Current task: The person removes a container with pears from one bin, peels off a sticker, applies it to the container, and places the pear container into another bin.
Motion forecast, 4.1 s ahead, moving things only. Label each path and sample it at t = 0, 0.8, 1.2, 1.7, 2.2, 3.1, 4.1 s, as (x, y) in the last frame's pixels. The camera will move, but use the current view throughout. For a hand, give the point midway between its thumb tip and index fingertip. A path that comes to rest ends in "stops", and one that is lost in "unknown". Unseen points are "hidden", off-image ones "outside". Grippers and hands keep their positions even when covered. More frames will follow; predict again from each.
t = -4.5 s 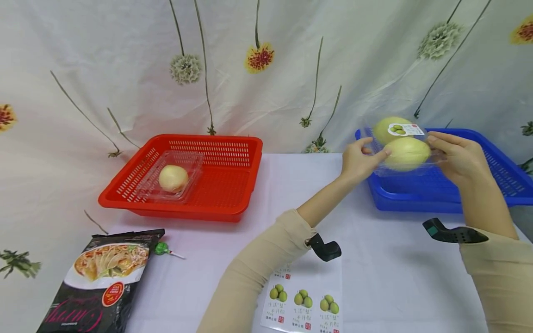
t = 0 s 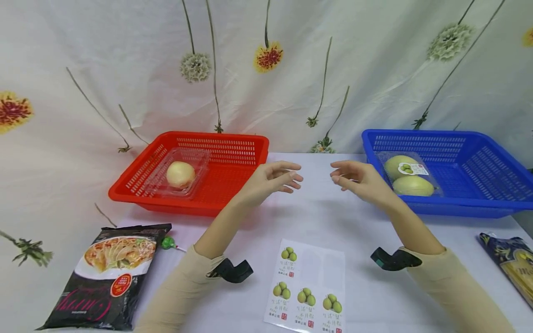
clear container with one pear: (179, 172) (179, 172) (179, 172) (179, 172) (179, 172) (197, 174) (213, 152)
left hand: (288, 173) (196, 177) (147, 169) (126, 164) (144, 165) (169, 176) (182, 149)
right hand: (321, 173) (246, 175) (225, 171) (203, 172) (201, 175) (201, 184) (226, 155)

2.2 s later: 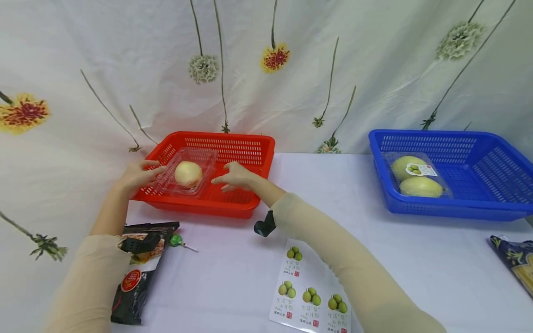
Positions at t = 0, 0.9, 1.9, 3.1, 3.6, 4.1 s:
clear container with one pear: (187, 171) (205, 173) (220, 152) (286, 159) (309, 167) (318, 173)
left hand: (153, 164) (177, 176) (190, 148) (250, 155) (274, 161) (284, 171)
right hand: (208, 175) (208, 183) (233, 154) (301, 160) (325, 168) (334, 175)

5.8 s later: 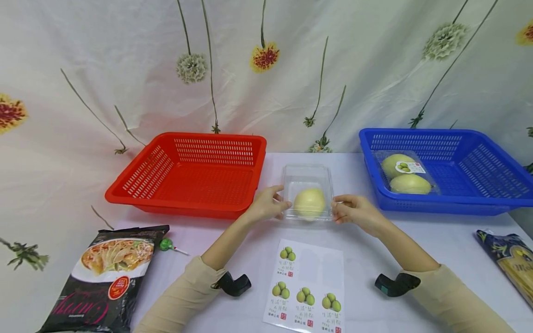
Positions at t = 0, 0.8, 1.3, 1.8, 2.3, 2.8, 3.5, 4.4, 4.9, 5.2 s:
left hand: (277, 195) (277, 204) (276, 209) (273, 205) (268, 197) (274, 187) (283, 179) (283, 201) (276, 236) (273, 246)
right hand: (322, 203) (320, 180) (315, 165) (312, 165) (323, 171) (332, 195) (334, 207) (341, 200) (331, 216) (302, 246)

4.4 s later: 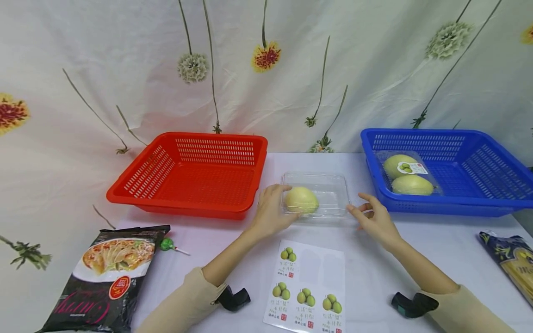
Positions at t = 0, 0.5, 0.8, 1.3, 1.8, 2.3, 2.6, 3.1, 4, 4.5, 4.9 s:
white sticker sheet: (306, 289) (306, 289) (306, 289) (306, 289) (306, 289) (310, 288) (310, 287) (312, 286) (314, 284) stops
left hand: (284, 201) (277, 236) (274, 247) (272, 253) (271, 254) (270, 247) (273, 245) (276, 247) (279, 245) (278, 242) (275, 242)
right hand: (342, 200) (332, 217) (303, 247) (281, 255) (277, 253) (280, 250) (279, 247) (276, 246) (277, 248) (280, 249) (282, 250)

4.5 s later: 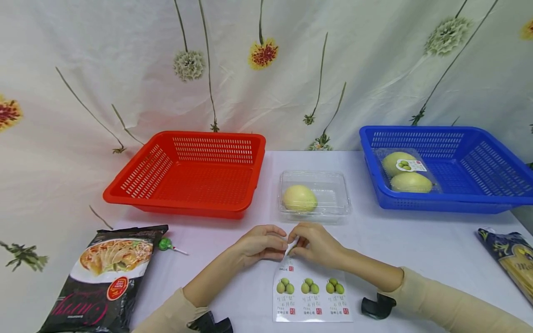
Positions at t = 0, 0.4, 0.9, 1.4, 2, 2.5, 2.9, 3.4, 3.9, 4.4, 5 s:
pear label sticker: (288, 255) (289, 256) (293, 257) (291, 258) (295, 260) (306, 267) (311, 246) (317, 216) (312, 211) (311, 211) (314, 193)
left hand: (277, 241) (274, 241) (273, 240) (269, 239) (268, 241) (270, 241) (274, 237) (292, 209) (299, 201) (297, 197) (295, 185)
right hand: (278, 248) (281, 249) (281, 246) (285, 248) (291, 253) (296, 255) (306, 232) (312, 204) (305, 197) (302, 194) (311, 187)

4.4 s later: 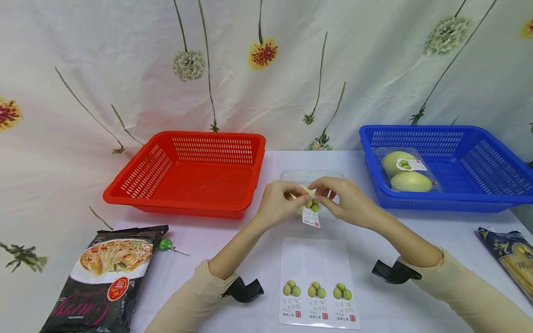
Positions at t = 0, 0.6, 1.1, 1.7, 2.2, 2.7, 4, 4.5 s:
pear label sticker: (311, 211) (314, 193) (315, 190) (314, 184) stops
left hand: (297, 197) (295, 185) (296, 180) stops
right hand: (302, 194) (311, 187) (310, 189) (311, 188) (309, 191) (308, 192) (307, 195) (306, 197)

